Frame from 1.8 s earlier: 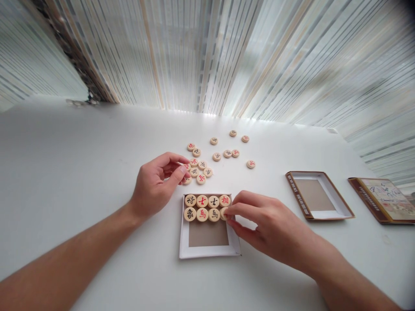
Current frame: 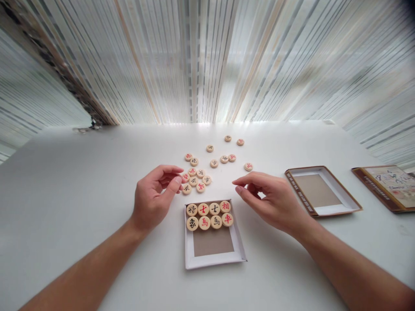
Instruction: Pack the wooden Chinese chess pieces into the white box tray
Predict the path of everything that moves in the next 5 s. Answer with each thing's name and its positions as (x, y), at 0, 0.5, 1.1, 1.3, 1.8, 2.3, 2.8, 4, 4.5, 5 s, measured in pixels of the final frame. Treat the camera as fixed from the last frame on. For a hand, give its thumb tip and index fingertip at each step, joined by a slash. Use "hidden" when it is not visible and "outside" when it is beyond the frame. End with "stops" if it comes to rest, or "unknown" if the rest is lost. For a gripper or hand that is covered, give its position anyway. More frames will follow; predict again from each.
right hand: (239, 187)/(233, 189) (222, 170)/(219, 172) (219, 158)/(217, 169) (218, 158)/(217, 169) (218, 160)/(217, 170) (212, 170)/(212, 177) (214, 166)/(215, 175) (214, 166)/(213, 175) stops

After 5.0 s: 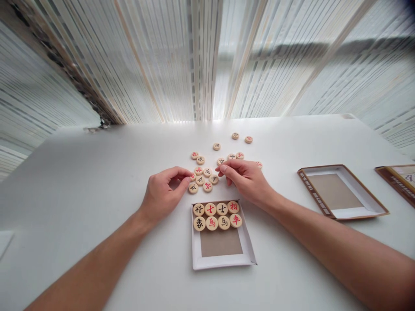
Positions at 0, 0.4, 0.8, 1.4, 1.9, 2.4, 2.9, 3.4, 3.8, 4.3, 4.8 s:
wooden chess piece with black 車: (217, 147) (217, 147) (217, 147) (217, 147) (217, 147) (217, 147) (216, 147) (223, 191) (228, 211) (231, 219) (230, 221)
left hand: (191, 178)/(193, 177) (192, 178)/(193, 179) (193, 179)/(194, 179) (192, 179)/(193, 179) (190, 178)/(192, 178) (191, 173)/(192, 172) (196, 161)/(200, 158) (215, 191)/(217, 189) (231, 214)/(231, 215) (238, 218)/(235, 229) (233, 221)/(235, 222)
right hand: (219, 166)/(218, 176) (219, 166)/(220, 181) (219, 167)/(220, 182) (221, 164)/(218, 174) (222, 164)/(218, 175) (236, 150)/(227, 162) (213, 143)/(216, 138) (219, 196)/(218, 186) (226, 222)/(219, 207) (232, 222)/(221, 211) (232, 224)/(225, 216)

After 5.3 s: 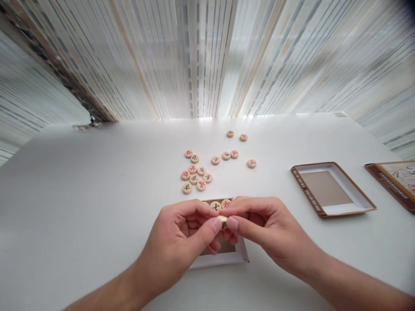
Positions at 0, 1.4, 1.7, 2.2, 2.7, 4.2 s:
wooden chess piece with black 車: (222, 223) (228, 221) (227, 222) (225, 223) (226, 220) (231, 226)
left hand: (227, 222)/(228, 228) (229, 230)/(225, 218) (226, 224)/(224, 219) (226, 226)/(231, 229) (227, 221)/(227, 216) (232, 238)/(235, 225)
right hand: (223, 224)/(216, 215) (225, 237)/(224, 214) (225, 234)/(222, 215) (222, 241)/(222, 223) (227, 223)/(219, 206) (229, 223)/(229, 226)

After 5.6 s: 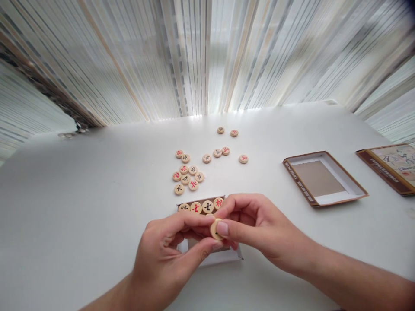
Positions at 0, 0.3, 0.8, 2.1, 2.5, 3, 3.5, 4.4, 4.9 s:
wooden chess piece with black 車: (219, 229) (217, 227) (215, 223) (213, 216) (211, 216) (212, 219) (215, 218) (217, 226) (222, 229)
left hand: (220, 241)/(225, 228) (217, 235)/(218, 223) (211, 227)/(214, 222) (214, 224)/(218, 208) (213, 218)/(223, 205) (208, 218)/(217, 213) (214, 226)/(219, 206) (214, 233)/(225, 215) (217, 237)/(230, 219)
right hand: (212, 248)/(220, 229) (216, 262)/(216, 222) (213, 241)/(210, 216) (213, 219)/(207, 209) (215, 218)/(206, 209) (210, 247)/(214, 226) (210, 232)/(211, 213) (213, 222)/(216, 235) (208, 265)/(221, 234)

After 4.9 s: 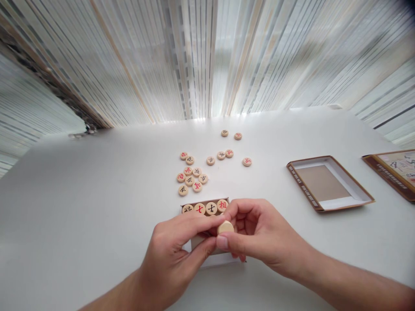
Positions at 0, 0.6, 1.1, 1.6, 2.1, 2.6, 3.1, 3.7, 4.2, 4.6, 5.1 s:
wooden chess piece with black 車: (226, 230) (221, 227) (219, 226) (239, 202) (193, 249) (192, 242) (189, 243) stops
wooden chess piece with black 車: (220, 155) (220, 155) (220, 155) (220, 155) (220, 155) (220, 155) (220, 155) (220, 155) (223, 168) (223, 174) (206, 212)
left hand: (220, 238)/(234, 220) (220, 238)/(232, 217) (208, 230)/(222, 230) (182, 196)/(189, 195) (186, 192)/(193, 190) (186, 193)/(194, 190) (184, 191)/(191, 190) (173, 179)/(178, 178) (177, 184)/(181, 181) (179, 189)/(185, 188) (200, 213)/(209, 214)
right hand: (212, 264)/(225, 234) (215, 240)/(216, 235) (215, 239)/(207, 217) (231, 217)/(232, 203) (196, 256)/(192, 261) (198, 247)/(195, 253) (195, 246)/(195, 255) (230, 161)/(227, 160) (223, 170)/(221, 164) (223, 176)/(226, 175) (210, 220)/(203, 213)

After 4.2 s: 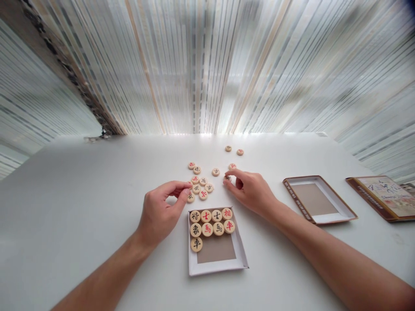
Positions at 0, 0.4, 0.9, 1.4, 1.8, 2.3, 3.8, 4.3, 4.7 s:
wooden chess piece with black 車: (227, 179) (228, 184) (218, 214) (218, 217) (221, 222) (223, 223) (223, 221) (225, 223) (228, 228)
left hand: (189, 189)/(191, 187) (191, 194)/(196, 193) (212, 215)/(219, 216) (217, 221)/(222, 219) (219, 223)/(223, 220) (219, 227)/(226, 223) (228, 228)/(235, 208) (230, 229)/(238, 208) (224, 235)/(238, 217)
right hand: (227, 181)/(225, 175) (228, 186)/(229, 185) (220, 223)/(215, 215) (219, 224)/(214, 220) (224, 226)/(215, 222) (218, 236)/(213, 224) (226, 228)/(220, 222) (225, 252)/(223, 227) (223, 257)/(225, 231)

